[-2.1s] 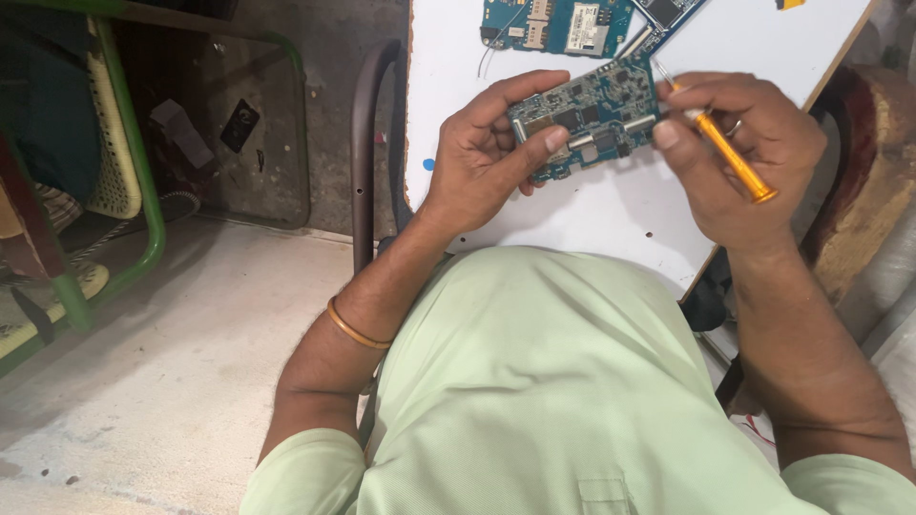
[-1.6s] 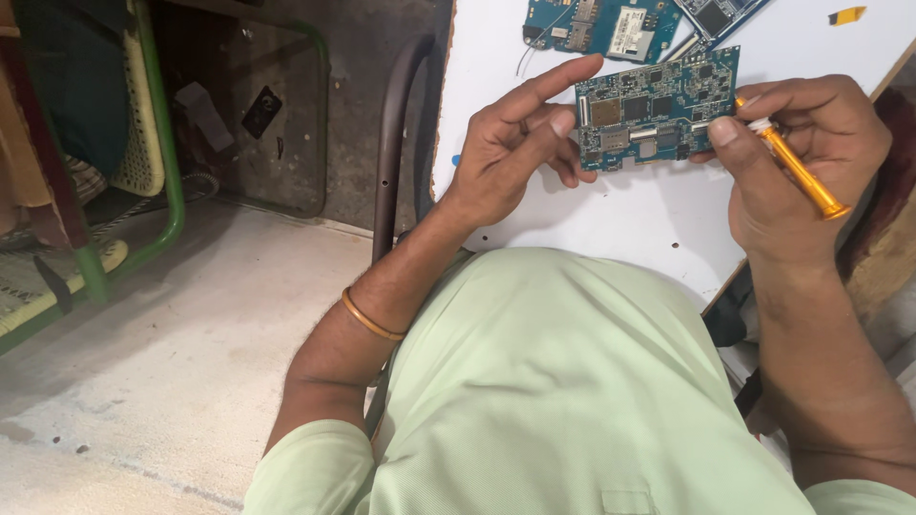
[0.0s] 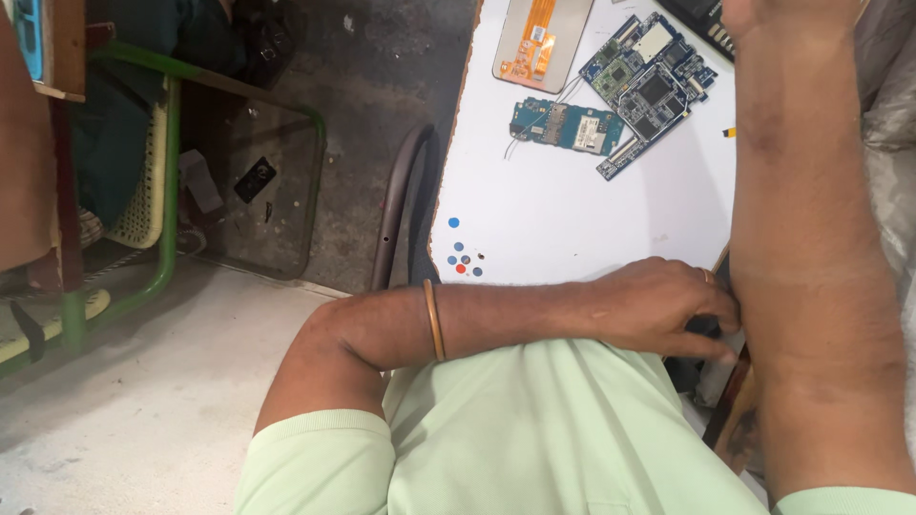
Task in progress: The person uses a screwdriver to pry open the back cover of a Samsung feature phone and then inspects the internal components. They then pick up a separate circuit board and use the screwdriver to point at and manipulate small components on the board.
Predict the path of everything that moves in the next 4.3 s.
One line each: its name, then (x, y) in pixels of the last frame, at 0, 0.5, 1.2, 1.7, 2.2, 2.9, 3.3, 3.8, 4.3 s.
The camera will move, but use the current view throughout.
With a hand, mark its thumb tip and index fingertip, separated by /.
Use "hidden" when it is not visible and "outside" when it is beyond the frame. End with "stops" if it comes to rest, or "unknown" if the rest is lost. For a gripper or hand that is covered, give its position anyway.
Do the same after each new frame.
blue-green circuit board with copper-coloured chip: hidden hidden (605, 139) (586, 173) stops
orange precision screwdriver: hidden hidden (723, 182) (682, 209) (684, 202) (667, 191) (681, 196) (696, 199) (698, 203)
left hand: (731, 364)/(729, 341) (692, 352)/(689, 332) (508, 169)/(527, 132) (527, 177)/(538, 137) (542, 202)/(538, 141) (559, 233)/(544, 146) (553, 226)/(536, 139) (552, 223)/(538, 132) (552, 229)/(545, 133)

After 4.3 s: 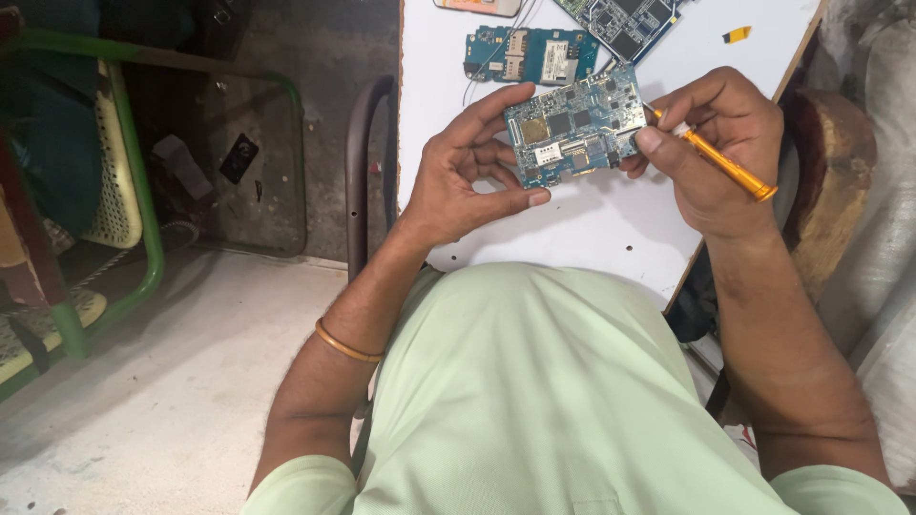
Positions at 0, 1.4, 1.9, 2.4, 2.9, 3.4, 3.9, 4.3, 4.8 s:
blue-green circuit board with copper-coloured chip: (575, 127) (588, 131) (616, 159) (622, 168) (622, 169) (618, 172) (610, 187) (523, 113) (524, 115)
orange precision screwdriver: (711, 153) (718, 159) (739, 139) (736, 141) (737, 140) (734, 145) (700, 154) (713, 218) (606, 207)
left hand: (540, 196)/(524, 82) (549, 203)/(528, 101) (547, 198)/(560, 165) (555, 205)/(569, 167) (570, 229)/(579, 198) (568, 227)/(572, 161) (574, 215)/(592, 203) (504, 136)/(514, 134) (506, 138)/(517, 129)
right hand: (645, 135)/(669, 131) (647, 124)/(683, 121) (675, 115)/(712, 122) (673, 115)/(706, 118) (670, 116)/(705, 123) (667, 124)/(703, 130) (648, 129)/(672, 126) (683, 180)/(673, 164) (568, 189)/(592, 169)

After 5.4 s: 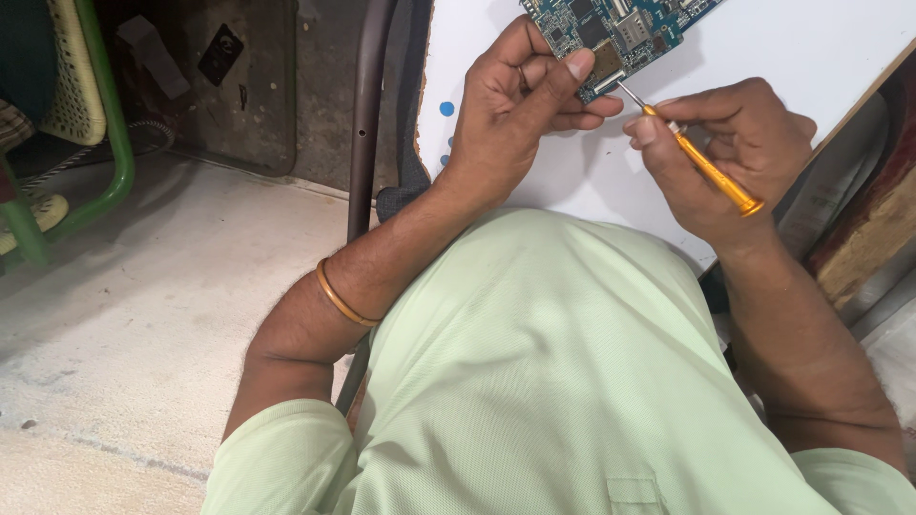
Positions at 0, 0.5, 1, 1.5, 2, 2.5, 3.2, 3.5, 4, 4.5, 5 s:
blue-green circuit board with copper-coloured chip: (603, 29) (600, 28) (601, 28) (599, 27) (604, 31) (620, 50) (629, 69) (625, 69) (623, 71) (624, 73) (623, 85)
orange precision screwdriver: (690, 149) (690, 151) (658, 159) (658, 164) (723, 156) (727, 151) (709, 158) (702, 160) (698, 161) (709, 151) (763, 133)
left hand: (574, 62)/(585, 53) (574, 62)/(585, 56) (575, 61)/(581, 60) (574, 62)/(580, 61) (574, 66)/(588, 49) (576, 75)/(594, 72) (582, 68)/(595, 91) (579, 67)/(591, 91) (582, 70)/(591, 91) (580, 74)/(593, 95) (586, 84)/(596, 104)
right hand: (641, 126)/(665, 116) (645, 127)/(672, 120) (629, 134)/(647, 135) (617, 136)/(632, 139) (673, 116)/(698, 108) (681, 115)/(701, 98) (655, 127)/(674, 107) (648, 131)/(667, 116) (643, 136)/(657, 117) (664, 130)/(677, 114) (710, 98)/(727, 85)

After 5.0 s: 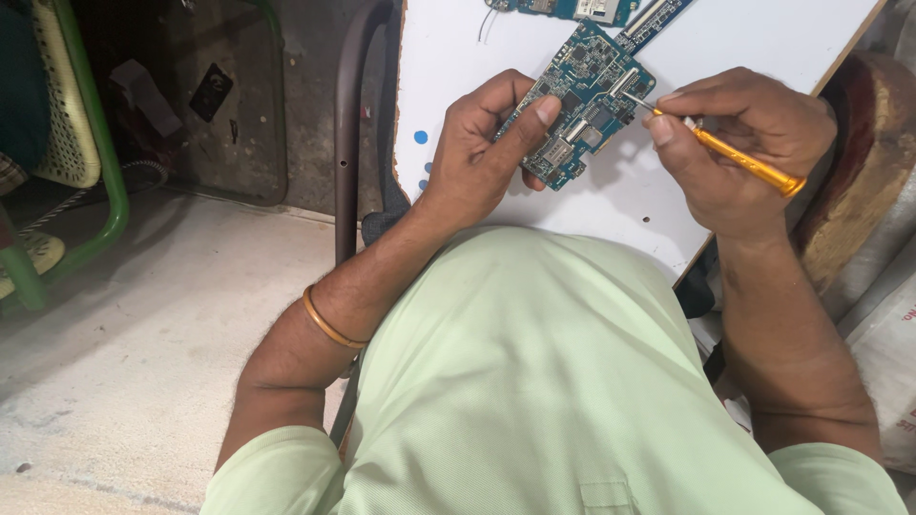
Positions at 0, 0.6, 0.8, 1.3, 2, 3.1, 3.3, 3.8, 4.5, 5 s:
blue-green circuit board with copper-coloured chip: (580, 104) (587, 121) (589, 129) (630, 87) (603, 93) (602, 100) (606, 95) (604, 97) (604, 98) (599, 88)
orange precision screwdriver: (714, 143) (780, 105) (726, 128) (772, 123) (747, 150) stops
left hand: (545, 106)/(558, 123) (561, 124)/(564, 138) (568, 134)/(568, 142) (528, 104)/(562, 71) (522, 82)/(539, 60) (518, 80)/(540, 61) (506, 72)/(545, 47) (520, 81)/(542, 52) (516, 77)/(541, 55) (521, 77)/(541, 41)
right hand: (663, 113)/(677, 100) (731, 81)/(738, 62) (664, 106)/(680, 87) (697, 93)/(730, 81) (654, 117)/(700, 106) (650, 111)/(701, 114) (655, 108)/(703, 110) (652, 113)/(700, 112) (650, 115)/(700, 112) (655, 107)/(700, 108)

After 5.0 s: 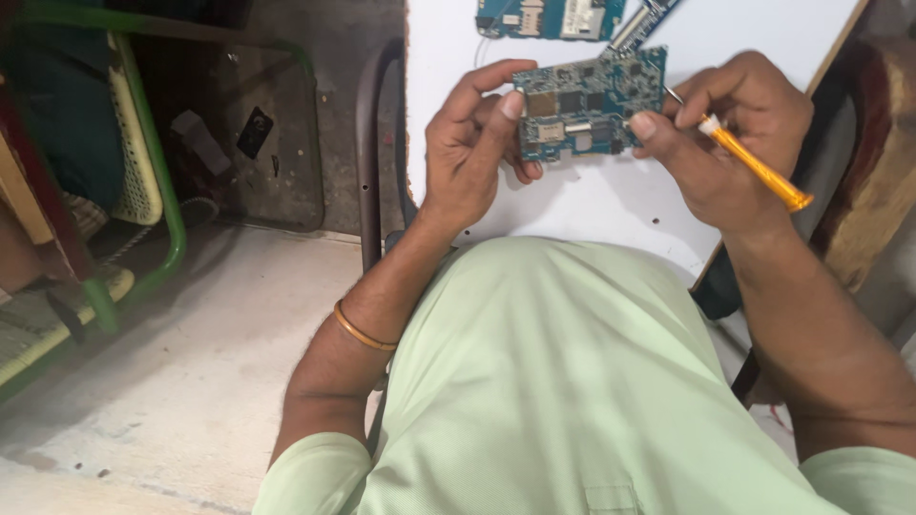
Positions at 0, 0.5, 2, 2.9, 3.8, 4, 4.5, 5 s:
blue-green circuit board with copper-coloured chip: (588, 106) (593, 91) (610, 99) (609, 109) (617, 113) (611, 118) stops
orange precision screwdriver: (739, 150) (749, 129) (770, 130) (766, 130) (768, 153) (752, 162) (747, 149) (762, 130)
left hand: (513, 103)/(531, 68) (504, 92)/(528, 67) (533, 122)/(545, 70) (535, 134)/(527, 107) (528, 141)/(529, 107) (528, 142)/(521, 114) (529, 139)/(517, 113) (534, 145)/(526, 120)
right hand: (646, 119)/(689, 117) (668, 101)/(700, 96) (685, 103)/(722, 104) (680, 104)/(719, 101) (693, 119)/(737, 115) (681, 132)/(726, 126) (674, 116)/(714, 119) (679, 108)/(713, 105)

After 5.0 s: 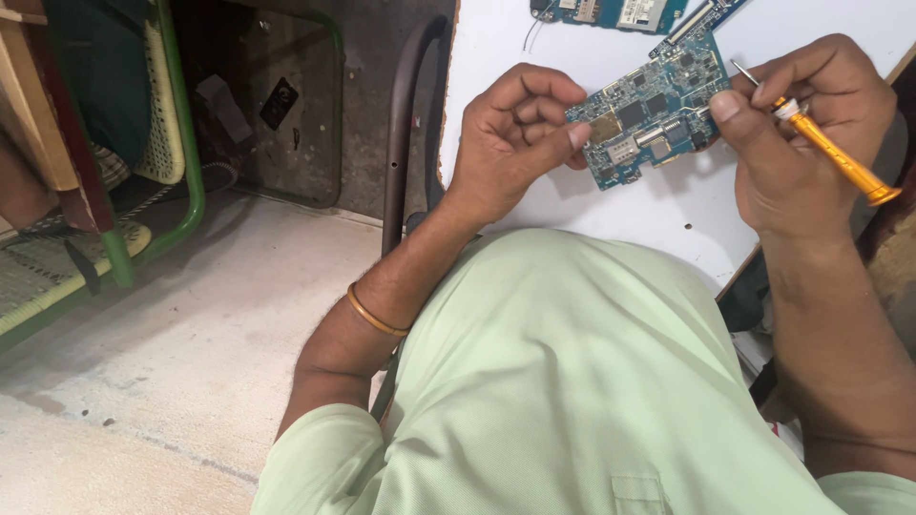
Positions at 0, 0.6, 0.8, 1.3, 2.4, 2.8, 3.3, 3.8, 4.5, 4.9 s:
blue-green circuit board with copper-coloured chip: (650, 110) (658, 122) (664, 130) (674, 130) (613, 128) (604, 109) (591, 89) stops
orange precision screwdriver: (813, 133) (822, 129) (825, 124) (837, 127) (761, 160) (776, 152) (752, 160) (742, 152) (740, 144) (732, 128)
left hand: (576, 130)/(571, 104) (576, 131)/(573, 126) (579, 139)/(581, 139) (588, 152)/(592, 148) (601, 148)/(599, 114) (571, 114)/(576, 58) (560, 97)/(564, 47) (560, 96)/(560, 46) stops
right hand: (728, 105)/(763, 105) (736, 99)/(771, 108) (740, 98)/(776, 107) (755, 98)/(793, 105) (682, 123)/(723, 122) (725, 122)/(745, 119) (712, 122)/(732, 111) (673, 130)/(697, 111) (667, 129)/(690, 107) (689, 112)/(711, 82)

